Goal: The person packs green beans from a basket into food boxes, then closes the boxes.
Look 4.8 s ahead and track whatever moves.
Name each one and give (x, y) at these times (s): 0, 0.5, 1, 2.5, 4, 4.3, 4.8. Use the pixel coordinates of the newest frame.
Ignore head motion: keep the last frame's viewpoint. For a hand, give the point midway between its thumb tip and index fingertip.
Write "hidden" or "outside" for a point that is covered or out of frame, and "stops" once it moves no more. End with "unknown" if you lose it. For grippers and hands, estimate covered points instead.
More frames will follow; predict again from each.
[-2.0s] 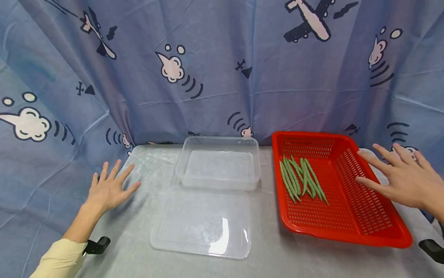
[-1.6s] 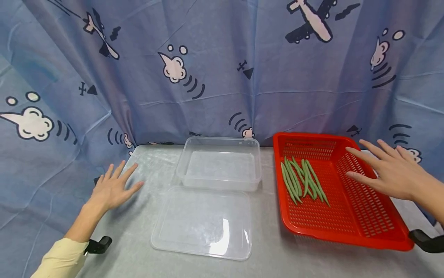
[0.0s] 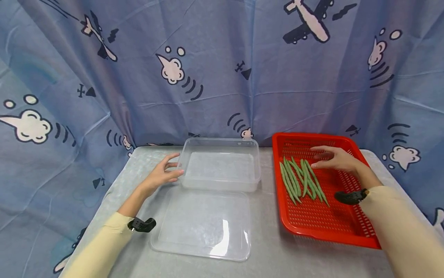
green bean: (316, 181) (316, 181) (315, 180) (309, 165) (236, 152) (230, 155) (229, 154)
right hand: (319, 158) (315, 163) (315, 167) (314, 146) (244, 132) (238, 136) (237, 136)

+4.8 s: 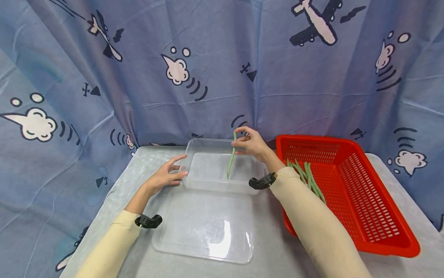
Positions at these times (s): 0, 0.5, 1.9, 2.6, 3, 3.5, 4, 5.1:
green bean: (232, 156) (230, 165) stops
green bean: (309, 182) (309, 182) (309, 182) (309, 182) (309, 182) (308, 182) (308, 181) (314, 169)
right hand: (241, 138) (244, 136) (315, 145) (318, 166) (313, 168) (313, 168) (313, 167) (321, 151)

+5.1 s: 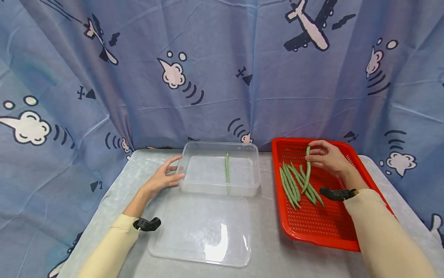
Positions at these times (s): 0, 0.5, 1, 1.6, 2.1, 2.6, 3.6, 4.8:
green bean: (309, 170) (299, 158) (289, 152) (266, 141) (236, 150) (220, 159) (218, 169) (218, 169)
right hand: (315, 152) (305, 139) (295, 133) (270, 122) (241, 132) (226, 142) (235, 136) (303, 146)

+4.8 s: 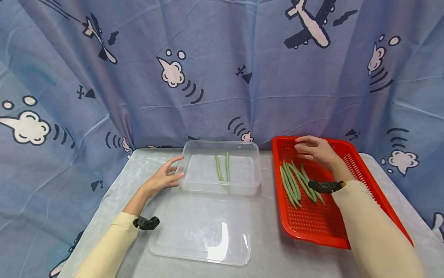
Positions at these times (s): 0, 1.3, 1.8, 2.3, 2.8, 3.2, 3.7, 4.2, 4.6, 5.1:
green bean: (310, 184) (310, 184) (311, 182) (312, 178) (311, 172) (313, 168) (311, 155) (291, 145) (272, 143) (245, 141)
right hand: (304, 145) (309, 168) (310, 168) (311, 165) (312, 158) (319, 150) (318, 136) (300, 126) (275, 121) (252, 124)

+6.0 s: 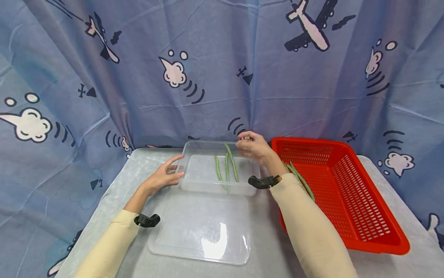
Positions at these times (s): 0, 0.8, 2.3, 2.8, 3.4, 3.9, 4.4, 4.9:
right hand: (245, 141) (266, 132) (306, 163) (304, 168) (303, 169) (304, 169) (307, 167) (308, 161)

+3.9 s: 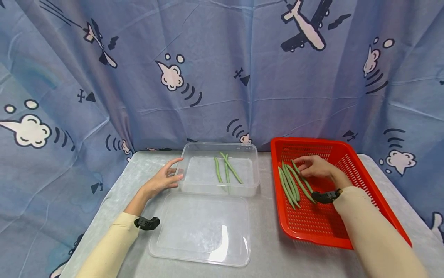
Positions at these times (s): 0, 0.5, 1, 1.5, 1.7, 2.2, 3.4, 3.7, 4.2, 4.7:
green bean: (305, 180) (305, 179) (306, 176) (307, 175) (307, 169) (311, 160) (247, 145) (237, 151) (222, 160) (223, 166)
right hand: (304, 169) (307, 168) (308, 161) (308, 157) (309, 152) (316, 141) (254, 126) (245, 131) (229, 142) (231, 141)

